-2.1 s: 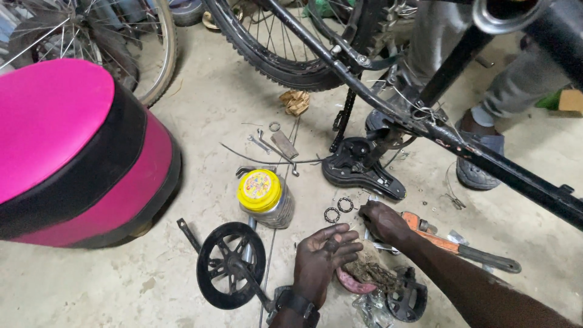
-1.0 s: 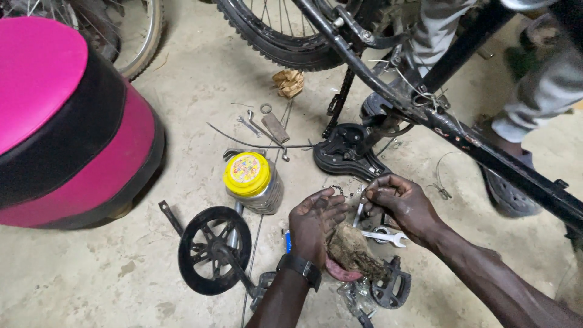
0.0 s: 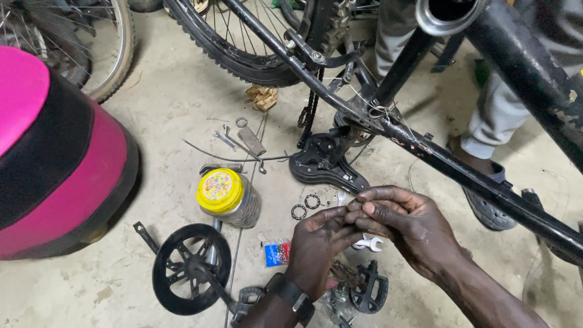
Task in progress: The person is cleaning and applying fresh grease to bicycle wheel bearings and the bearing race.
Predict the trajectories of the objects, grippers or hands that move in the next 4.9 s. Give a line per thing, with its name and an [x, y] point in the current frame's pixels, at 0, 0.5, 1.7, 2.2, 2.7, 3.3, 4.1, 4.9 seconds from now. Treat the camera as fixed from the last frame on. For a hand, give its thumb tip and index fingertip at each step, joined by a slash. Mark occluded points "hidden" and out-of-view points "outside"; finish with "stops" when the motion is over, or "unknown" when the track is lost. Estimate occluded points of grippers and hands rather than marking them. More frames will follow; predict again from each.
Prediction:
small steel ball bearings: hidden hidden [329, 260] [324, 262] [323, 260] [317, 268] hidden hidden
left hand: [335, 227]/[345, 212] [307, 234]/[339, 233] [298, 244]/[332, 237] [297, 239]/[337, 241] [297, 239]/[333, 243] [304, 249]/[345, 242] [297, 251]/[310, 246] [289, 258]/[309, 251]
right hand: [372, 207]/[363, 197] [379, 224]/[358, 223] [370, 233]/[356, 205] [362, 240]/[351, 202] [352, 248]/[347, 211] [380, 219]/[368, 200] [371, 210]/[364, 208] [330, 210]/[323, 204]

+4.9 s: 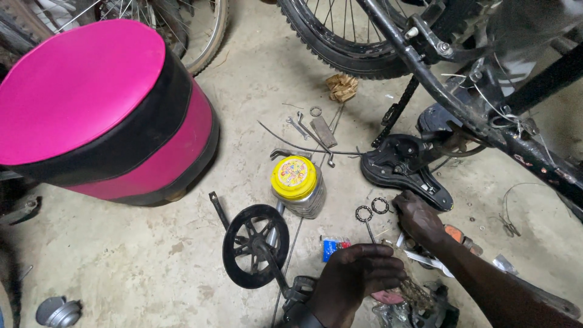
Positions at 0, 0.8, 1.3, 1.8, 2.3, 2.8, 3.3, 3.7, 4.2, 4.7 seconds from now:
dirty brown rag: [412, 290] [412, 290] [412, 290] [412, 290] [412, 290] [412, 290] [409, 291] [406, 280] [395, 274] [402, 271]
small steel ball bearings: hidden hidden hidden hidden [363, 280] [389, 274] [381, 271] [375, 266] [367, 266] [376, 259]
left hand: [366, 255]/[388, 252] [368, 261]/[384, 257] [382, 268]/[392, 262] [370, 273]/[379, 264] [352, 261]/[377, 266] [378, 267]/[395, 255] [372, 264]/[400, 255] [367, 258]/[394, 246] [365, 251]/[374, 240] [371, 254]/[384, 240]
right hand: [402, 212]/[395, 204] [406, 215]/[405, 212] [434, 226]/[426, 221] [431, 237]/[419, 235] [434, 260]/[409, 249] [449, 286]/[412, 258] [410, 275]/[405, 255] [401, 265]/[404, 252] [384, 279]/[379, 250] [391, 264]/[395, 251]

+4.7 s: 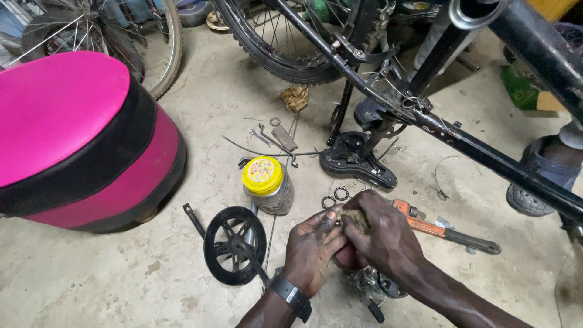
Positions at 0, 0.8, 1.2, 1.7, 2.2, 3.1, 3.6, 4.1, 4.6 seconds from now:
dirty brown rag: [355, 221] [337, 226] [346, 223] [342, 232] [342, 235] [360, 232] [362, 224] [354, 248] [353, 267]
small steel ball bearings: [337, 222] [321, 229] [320, 229] [321, 232] [322, 234] [324, 233] [318, 231] hidden hidden
left hand: [332, 217]/[342, 207] [307, 208]/[332, 203] [305, 206]/[331, 201] [305, 207]/[336, 203] [304, 208]/[336, 200] [296, 204]/[337, 198] [290, 203]/[327, 196] [309, 229]/[315, 194] [321, 234]/[327, 212]
right hand: [348, 222]/[351, 212] [333, 230]/[335, 216] [336, 224]/[334, 213] [334, 243]/[327, 228] [338, 240]/[331, 227] [357, 218]/[353, 206] [368, 208]/[367, 194] [357, 255]/[348, 234] [346, 241]/[342, 235]

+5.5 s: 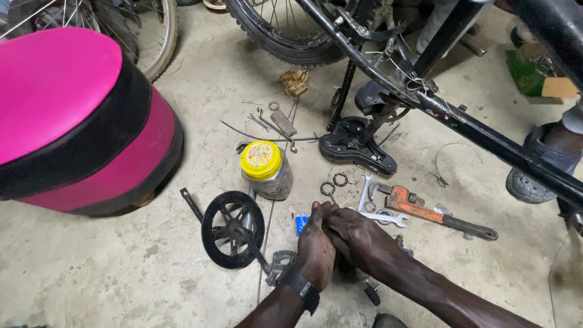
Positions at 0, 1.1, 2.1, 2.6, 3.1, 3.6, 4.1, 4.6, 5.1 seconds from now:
dirty brown rag: [346, 260] [355, 243] stops
jar with yellow lid: [265, 169] [265, 169] [265, 169] [265, 169] [265, 169] [265, 169] [265, 169] [267, 166] [221, 150]
left hand: [313, 207]/[332, 203] [310, 219]/[317, 212] [290, 211]/[300, 209] [294, 211]/[304, 211] [296, 214]/[303, 213] [297, 214]/[305, 211] [293, 216]/[296, 195] [276, 176]/[250, 135] [231, 158]/[197, 115]
right hand: [329, 239]/[320, 226] [378, 182]/[371, 186] [354, 179]/[348, 176] [363, 191]/[355, 189] [351, 194]/[349, 191] [373, 162]/[389, 143] [386, 152]/[380, 146] [374, 157]/[371, 148] [381, 160]/[377, 151]

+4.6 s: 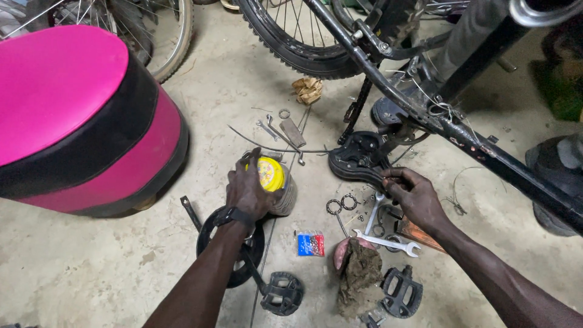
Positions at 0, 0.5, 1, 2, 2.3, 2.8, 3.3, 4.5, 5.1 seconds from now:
jar with yellow lid: [271, 183] [223, 167] [274, 191] [277, 198] stops
left hand: [280, 195]/[256, 149] [233, 175]/[201, 128] [288, 199]/[260, 160] [416, 83]/[395, 96] [407, 81]/[390, 91] [354, 160]/[354, 157] [312, 232]/[317, 225] [350, 235]/[358, 217] [345, 246]/[353, 232]
right hand: [388, 186]/[385, 175] [396, 189]/[391, 178] [415, 173]/[412, 166] [481, 143]/[466, 132] [476, 137]/[462, 129] [393, 176]/[390, 166] [358, 193]/[355, 184] [385, 221]/[380, 211] [388, 233]/[385, 222]

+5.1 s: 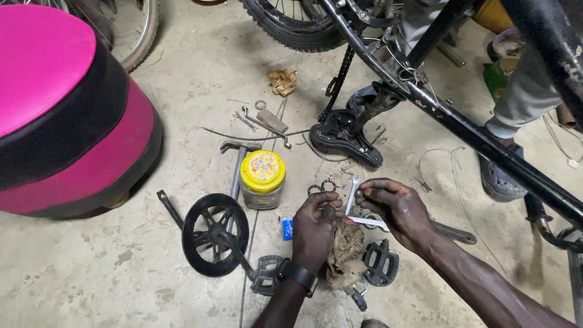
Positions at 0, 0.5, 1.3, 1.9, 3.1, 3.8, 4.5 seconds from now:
dirty brown rag: [345, 255] [347, 244] [339, 244] [346, 241] [335, 251] [329, 234] [334, 233]
left hand: [330, 209]/[336, 196] [336, 248]/[330, 235] [327, 229]/[326, 221] [340, 229]/[335, 214] [327, 232]/[322, 222] [318, 221]/[314, 214] [323, 220]/[319, 209]
right hand: [368, 193]/[364, 184] [361, 216]/[355, 209] [361, 217]/[352, 205] [351, 221]/[342, 200] [342, 236]/[341, 224] [347, 209]/[343, 203] [342, 219]/[337, 213]

